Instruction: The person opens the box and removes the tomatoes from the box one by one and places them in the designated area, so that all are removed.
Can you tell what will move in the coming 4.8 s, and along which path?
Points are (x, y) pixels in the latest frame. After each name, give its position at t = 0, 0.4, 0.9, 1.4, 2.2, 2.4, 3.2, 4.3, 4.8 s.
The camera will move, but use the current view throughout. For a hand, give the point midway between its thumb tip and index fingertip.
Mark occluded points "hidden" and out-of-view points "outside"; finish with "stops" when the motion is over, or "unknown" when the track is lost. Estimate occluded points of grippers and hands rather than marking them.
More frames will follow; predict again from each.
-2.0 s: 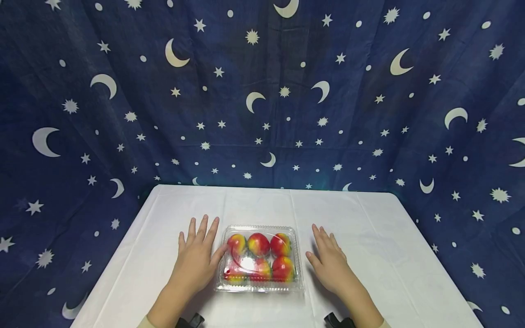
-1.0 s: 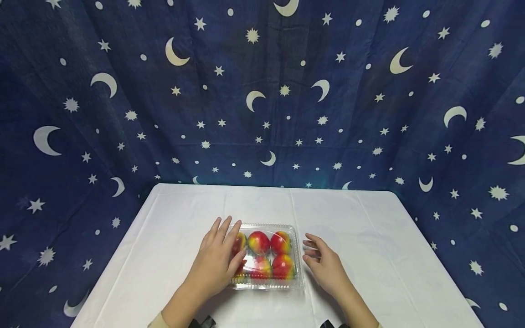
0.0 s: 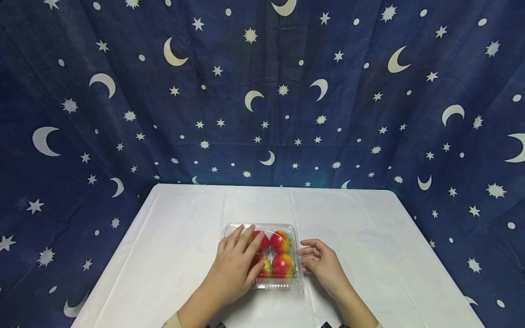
left hand: (265, 251) (274, 258) (283, 271) (288, 277) (292, 282) (291, 285) stops
right hand: (303, 253) (303, 257) (303, 262) (302, 265) (303, 266) (303, 266) (303, 267) (302, 269) (302, 272)

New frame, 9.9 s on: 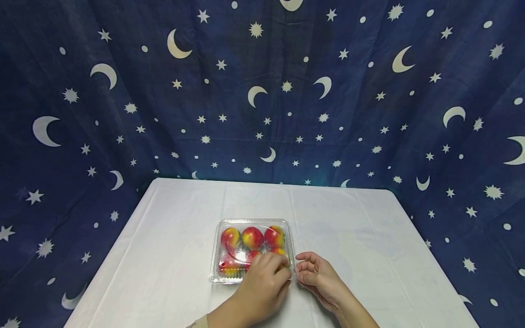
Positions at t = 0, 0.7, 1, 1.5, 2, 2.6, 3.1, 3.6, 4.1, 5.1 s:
left hand: (291, 282) (290, 271) (287, 268) (280, 263) (266, 255) (244, 241) (228, 236) (216, 236) (208, 238) (206, 245)
right hand: (298, 270) (299, 269) (299, 268) (300, 267) (300, 266) (297, 266) (294, 265) (292, 262) (289, 261) (272, 264)

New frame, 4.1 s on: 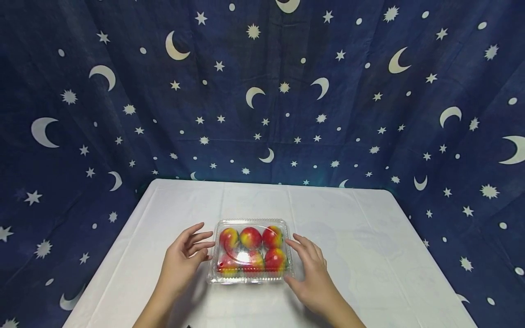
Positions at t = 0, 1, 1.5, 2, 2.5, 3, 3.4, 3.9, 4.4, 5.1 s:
left hand: (207, 238) (204, 245) (208, 249) (208, 253) (210, 258) (211, 260) (211, 258) (210, 261) stops
right hand: (287, 261) (270, 264) (258, 264) (246, 271) (232, 275) (226, 282) stops

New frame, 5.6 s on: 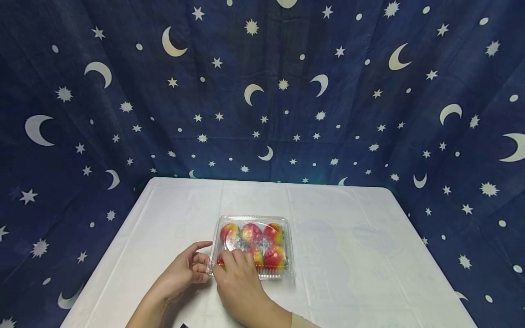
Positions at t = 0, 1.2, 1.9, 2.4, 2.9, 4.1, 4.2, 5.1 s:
right hand: (220, 277) (220, 274) (219, 274) (220, 273) (219, 269) (226, 262) (226, 262) (228, 255)

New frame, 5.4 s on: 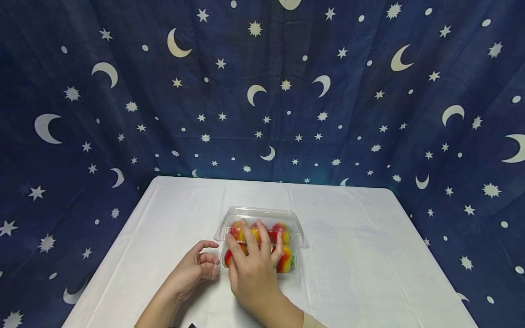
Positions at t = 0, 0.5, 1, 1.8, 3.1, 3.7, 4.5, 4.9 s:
clear plastic clamshell box with hinged lid: (260, 242) (260, 242) (260, 240) (259, 234) (260, 230) (260, 227) stops
left hand: (218, 261) (218, 261) (219, 261) (219, 261) (219, 261) (218, 259) (221, 254) (219, 244)
right hand: (230, 250) (238, 242) (254, 228) (281, 208) (305, 196) (306, 192) (303, 190) (302, 191)

